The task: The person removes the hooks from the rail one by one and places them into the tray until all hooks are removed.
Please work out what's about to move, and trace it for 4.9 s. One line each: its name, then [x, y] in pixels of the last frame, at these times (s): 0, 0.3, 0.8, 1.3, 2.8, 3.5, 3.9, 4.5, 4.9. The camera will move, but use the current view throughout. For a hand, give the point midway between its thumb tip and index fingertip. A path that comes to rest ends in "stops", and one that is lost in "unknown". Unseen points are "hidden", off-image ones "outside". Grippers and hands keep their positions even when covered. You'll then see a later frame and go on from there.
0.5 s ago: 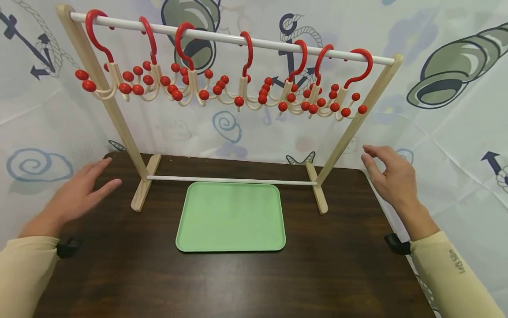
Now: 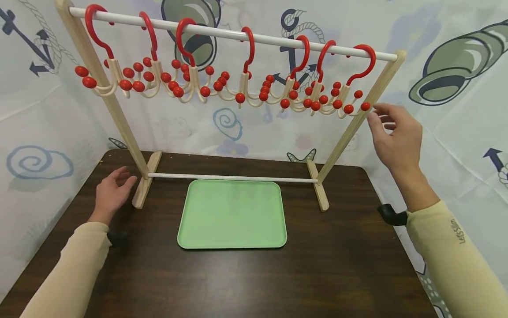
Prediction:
red and cream multi-prong hook: [344, 94] [344, 94] [344, 93] [349, 94] [373, 114] [320, 175] [283, 187] [268, 190] [266, 191]
left hand: [123, 172] [133, 169] [136, 171] stops
right hand: [364, 109] [359, 84] [353, 69] [360, 61] [393, 84] [317, 160] [282, 175] [264, 182] [261, 185]

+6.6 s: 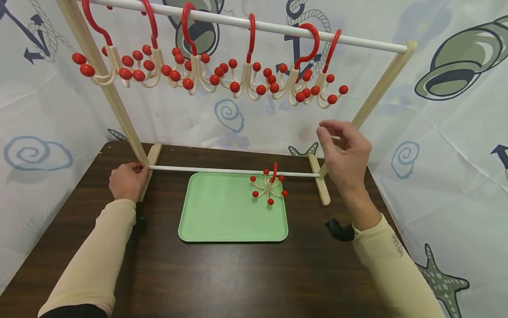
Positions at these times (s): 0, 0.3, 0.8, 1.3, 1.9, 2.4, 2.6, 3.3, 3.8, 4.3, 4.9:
red and cream multi-prong hook: [321, 81] [321, 81] [321, 81] [323, 80] [328, 80] [347, 76] [355, 84] [311, 188] [282, 211] [277, 211] [270, 211]
right hand: [313, 128] [325, 80] [322, 53] [317, 54] [325, 51] [351, 45] [362, 54] [311, 174] [279, 204] [274, 204] [265, 206]

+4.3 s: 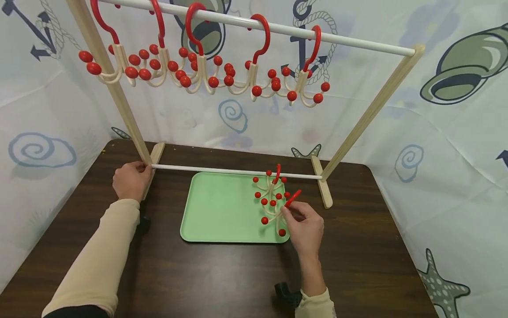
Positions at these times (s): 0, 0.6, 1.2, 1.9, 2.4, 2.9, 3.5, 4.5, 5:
red and cream multi-prong hook: [302, 79] [302, 79] [302, 79] [302, 79] [302, 79] [302, 79] [301, 78] [314, 73] [335, 81]
right hand: [278, 205] [268, 207] [266, 209] [288, 203] [313, 143] [311, 75] [298, 51] [318, 38] [347, 47]

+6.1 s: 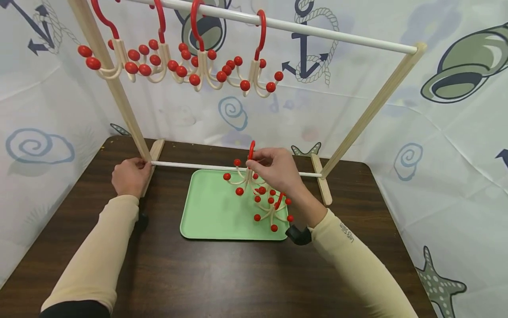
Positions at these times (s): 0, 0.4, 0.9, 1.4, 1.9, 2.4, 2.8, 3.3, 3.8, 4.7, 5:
right hand: [241, 163] [236, 169] [238, 173] [242, 174] [245, 177] [245, 174] [245, 172] [248, 165] [263, 103] [251, 44] [252, 45]

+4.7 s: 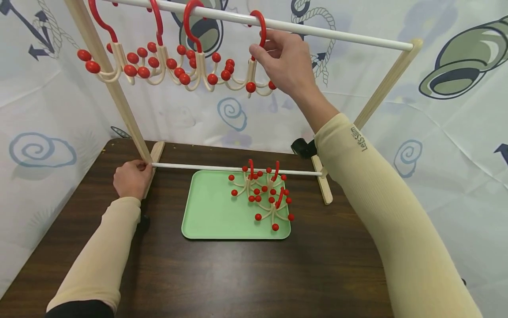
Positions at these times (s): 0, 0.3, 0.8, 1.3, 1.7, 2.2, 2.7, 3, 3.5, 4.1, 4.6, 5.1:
red and cream multi-prong hook: [252, 69] [252, 68] [264, 61] [277, 88] [255, 171] [245, 204] [247, 210] stops
right hand: [248, 44] [249, 46] [264, 32] [277, 64] [246, 155] [235, 195] [241, 200] [246, 202] [250, 209] [247, 194] [229, 113] [196, 48]

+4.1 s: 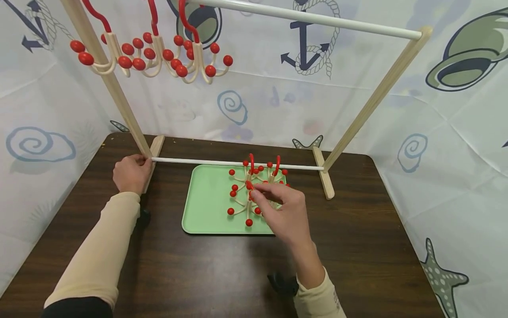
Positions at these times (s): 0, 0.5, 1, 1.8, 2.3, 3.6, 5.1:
red and cream multi-prong hook: [198, 53] [198, 53] [198, 53] [203, 43] [231, 35] [206, 175] [220, 178]
right hand: [247, 190] [227, 107] [193, 38] [191, 19] [224, 4] [197, 167] [206, 170]

